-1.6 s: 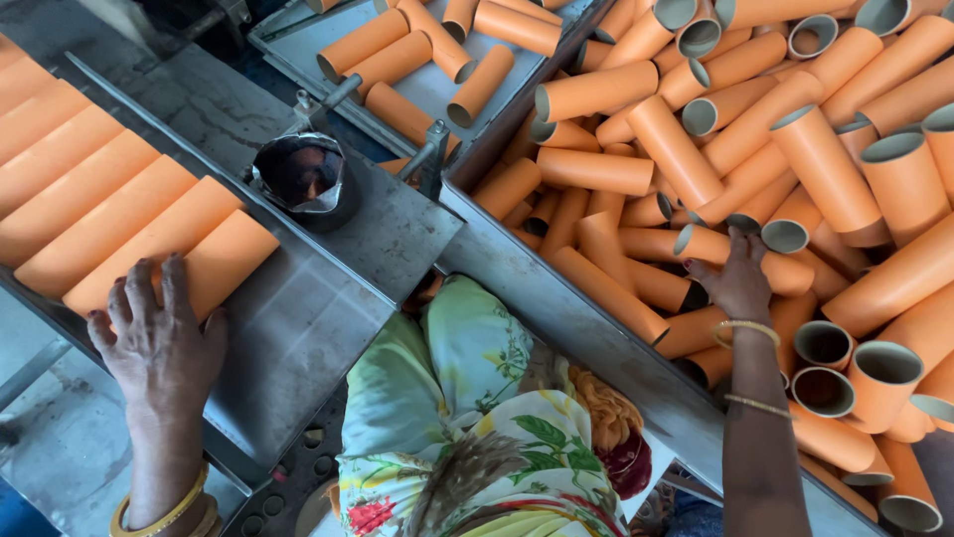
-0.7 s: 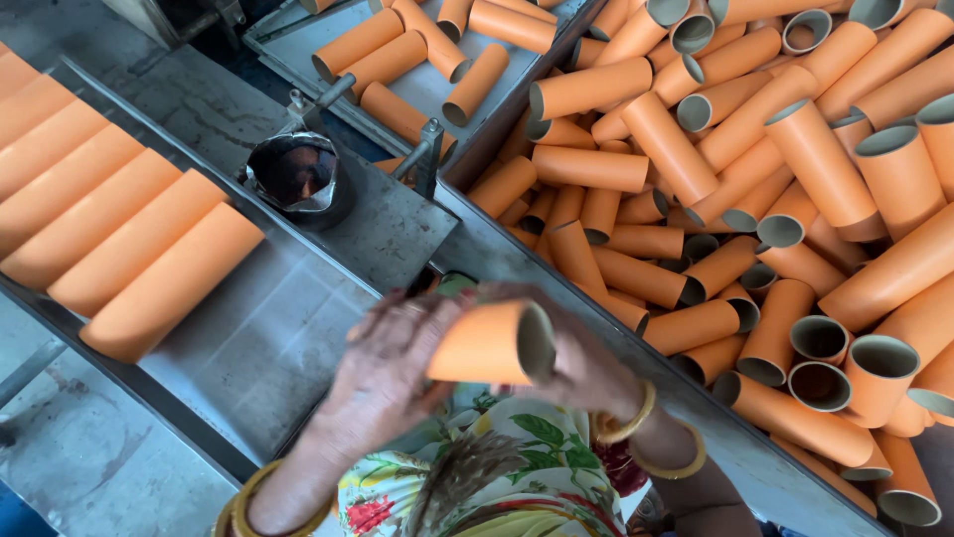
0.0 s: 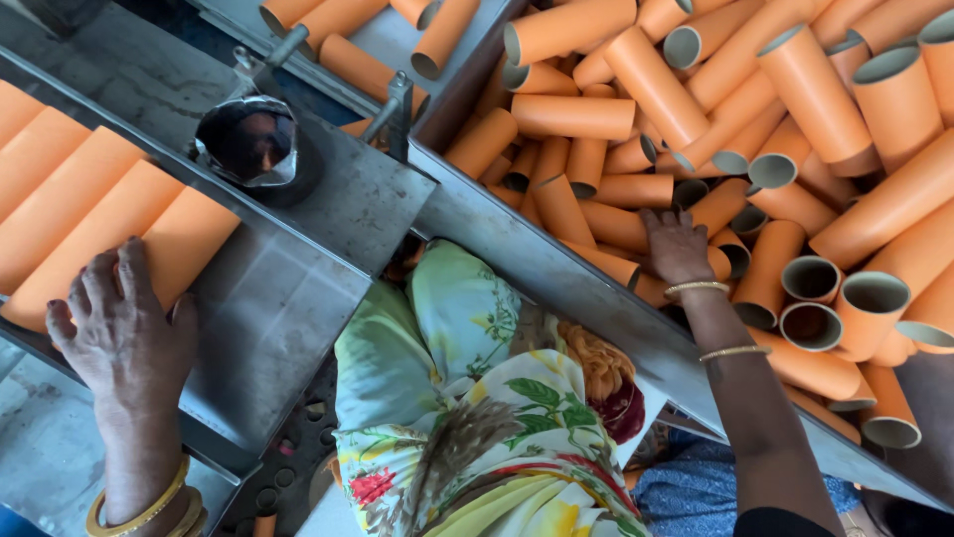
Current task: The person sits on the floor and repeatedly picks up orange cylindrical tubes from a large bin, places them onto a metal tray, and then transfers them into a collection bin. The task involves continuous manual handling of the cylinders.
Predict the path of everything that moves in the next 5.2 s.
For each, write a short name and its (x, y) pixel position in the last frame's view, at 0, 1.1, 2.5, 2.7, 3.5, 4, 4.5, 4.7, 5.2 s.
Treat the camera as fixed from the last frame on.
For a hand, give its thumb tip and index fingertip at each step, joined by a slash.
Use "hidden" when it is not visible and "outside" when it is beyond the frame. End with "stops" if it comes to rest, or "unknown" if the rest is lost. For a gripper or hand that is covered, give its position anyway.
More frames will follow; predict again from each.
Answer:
orange cardboard tube: (167, 264) (69, 201) (69, 201) (69, 201) (69, 201) hidden hidden hidden hidden
orange cardboard tube: (683, 277) (271, 272) (126, 242) (126, 242) (73, 265) (75, 250) (64, 259) (57, 264) outside
orange cardboard tube: hidden (679, 295) (314, 299) (168, 287) (145, 277) (154, 261) (137, 275) (130, 286) (14, 278)
orange cardboard tube: hidden hidden hidden hidden (558, 179) (629, 218) (619, 244) (587, 193) (311, 203)
orange cardboard tube: hidden hidden hidden hidden hidden hidden hidden (613, 232) (340, 277)
left hand: (187, 304)/(130, 261) (284, 316)/(241, 237) (350, 324)/(325, 230) (219, 301)/(152, 230) (181, 308)/(114, 268) (175, 302)/(113, 263) (178, 302)/(109, 257) (183, 308)/(108, 252) (144, 294)/(86, 265)
right hand: (642, 256)/(643, 209) (673, 253)/(696, 220) (644, 272)/(614, 235) (658, 303)/(631, 253) (574, 151)/(561, 157) (639, 175)/(620, 175) (587, 205)/(582, 196) (659, 203)/(662, 187) (447, 188)/(432, 176)

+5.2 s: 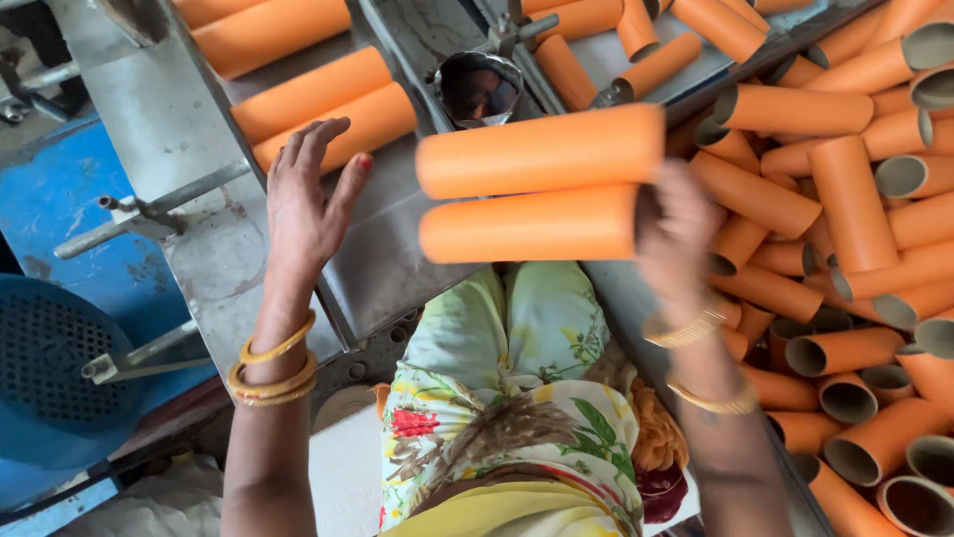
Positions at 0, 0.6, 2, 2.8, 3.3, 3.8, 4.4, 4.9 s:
orange cardboard tube: (537, 152) (338, 126) (389, 48) (389, 48) (389, 48) hidden hidden hidden
orange cardboard tube: (532, 224) (381, 167) (426, 79) (426, 79) (426, 79) (426, 79) (426, 79) hidden
orange cardboard tube: hidden (649, 182) (374, 142) (445, 113) stops
orange cardboard tube: hidden hidden (755, 221) (649, 277) (355, 138) (354, 148) (315, 107) (315, 107)
orange cardboard tube: hidden hidden hidden (890, 268) (890, 268) (788, 258) (828, 225) (391, 129)
left hand: (370, 163)/(342, 120) (374, 207)/(352, 136) (352, 184)/(335, 118) (563, 305)/(608, 234) (343, 181)/(326, 121) (347, 187)/(323, 129) (574, 312)/(588, 192) (363, 174)/(342, 94)
right hand: (640, 197)/(635, 179) (677, 173)/(702, 132) (722, 290)/(745, 237) (731, 300)/(723, 267) (727, 265)/(758, 218) (740, 292)/(761, 254) (613, 281)/(634, 214) (728, 167)/(734, 176)

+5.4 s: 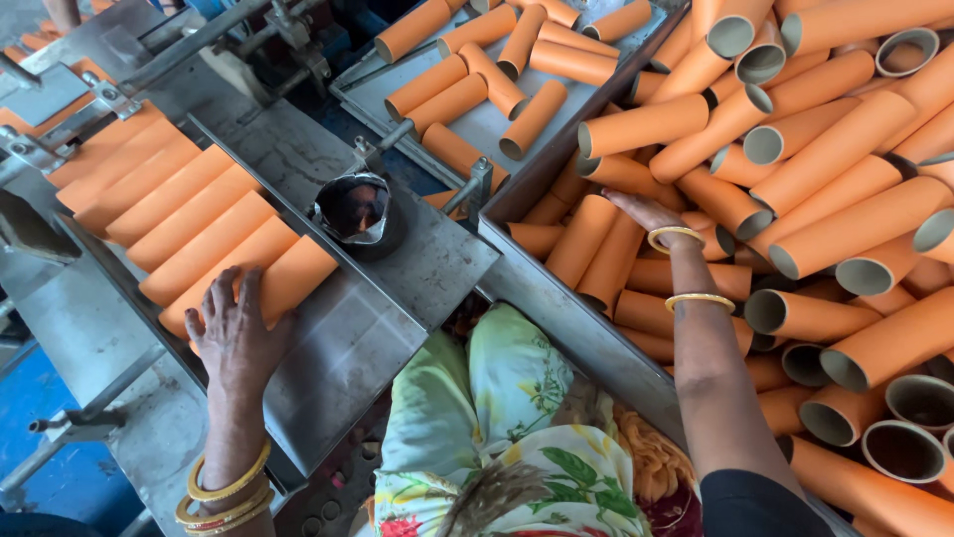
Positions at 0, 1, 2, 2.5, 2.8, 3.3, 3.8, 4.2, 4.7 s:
orange cardboard tube: (277, 291) (227, 296) (76, 327) (76, 327) (76, 327) (76, 327) hidden hidden hidden
orange cardboard tube: hidden (611, 247) (210, 318) (194, 319) (162, 329) (297, 197) (212, 235) (271, 230) (275, 293)
orange cardboard tube: hidden (671, 200) (322, 342) (330, 336) (331, 329) (254, 282) (223, 275) (219, 250) (219, 250)
orange cardboard tube: hidden hidden (288, 327) (302, 309) (295, 300) (220, 257) (199, 242) stops
left hand: (293, 320)/(253, 270) (265, 296)/(235, 252) (289, 342)/(245, 300) (339, 383)/(302, 310) (347, 364)/(298, 296) (285, 307)/(223, 273) (268, 309)/(214, 284) (277, 316)/(199, 276) (303, 312)/(255, 251)
right hand: (611, 194)/(609, 188) (676, 223)/(699, 200) (357, 269)/(339, 249) (330, 250)/(334, 257) (299, 246)/(314, 241) (407, 143)/(410, 143) (298, 206)/(291, 188) (402, 190)/(399, 188) (492, 247)/(484, 221)

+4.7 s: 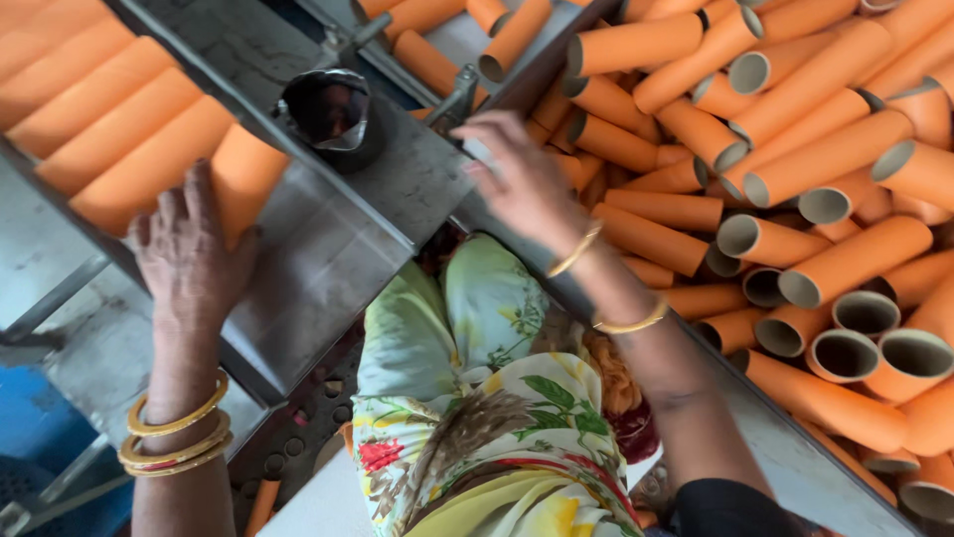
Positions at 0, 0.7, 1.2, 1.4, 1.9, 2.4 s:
orange cardboard tube: (236, 191) (217, 173) (215, 149) stops
orange cardboard tube: hidden (665, 185) (673, 151) (545, 152) (215, 181) (196, 180)
left hand: (257, 237)/(197, 162) (223, 236)/(175, 185) (275, 233)/(220, 177) (395, 267)/(346, 166) (237, 230)/(186, 176) (199, 237)/(143, 197)
right hand: (469, 170)/(463, 139) (670, 216)/(712, 186) (676, 160)/(689, 130) (590, 198)/(603, 179) (651, 202)/(676, 169) (652, 209)/(691, 175)

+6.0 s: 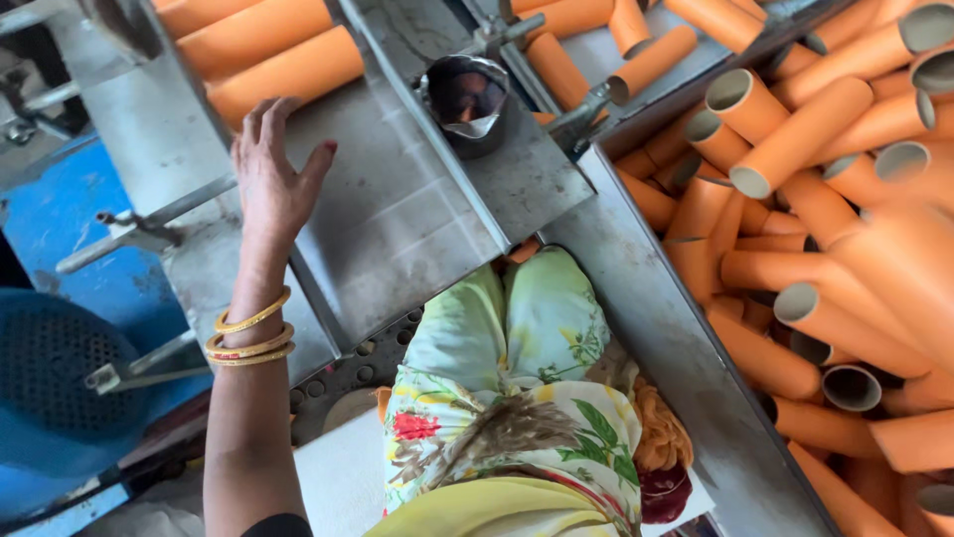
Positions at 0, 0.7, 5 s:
left hand: (328, 151)/(290, 103) (347, 219)/(308, 147) (313, 157)/(273, 132)

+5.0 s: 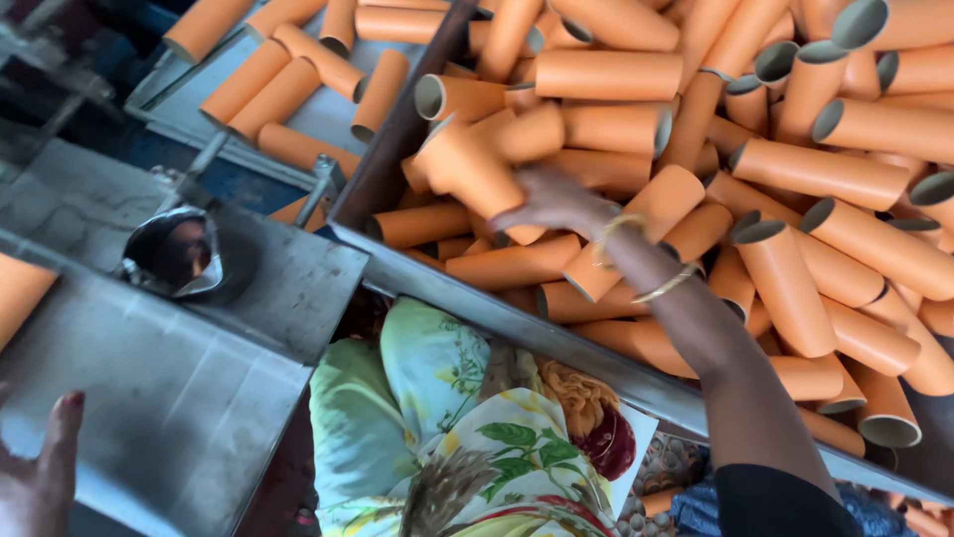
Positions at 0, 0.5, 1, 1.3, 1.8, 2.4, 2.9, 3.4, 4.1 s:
orange cardboard tube: (480, 179) (324, 247) (94, 380) (26, 362) outside outside hidden hidden hidden
orange cardboard tube: (637, 231) (637, 231) (637, 231) (600, 262) (366, 396) (57, 363) outside outside hidden
orange cardboard tube: hidden hidden hidden (561, 226) (561, 226) (573, 212) (544, 248) (135, 358) outside
orange cardboard tube: hidden hidden (501, 268) (501, 268) (501, 268) (501, 268) (501, 268) (501, 268) (370, 311)
left hand: (81, 399)/(18, 405) (215, 418)/(124, 378) (152, 394)/(70, 357) (70, 379)/outside (368, 418)/(334, 336) (92, 379)/(24, 342) (291, 389)/(214, 315) (187, 372)/(129, 312) (350, 392)/(286, 303)
right hand: (499, 230)/(510, 185) (425, 284)/(423, 204) (610, 214)/(654, 163) (665, 227)/(672, 193) (433, 391)/(422, 393) (593, 238)/(588, 202) (606, 264)/(597, 260) (543, 249)/(551, 200) (437, 337)/(427, 338)

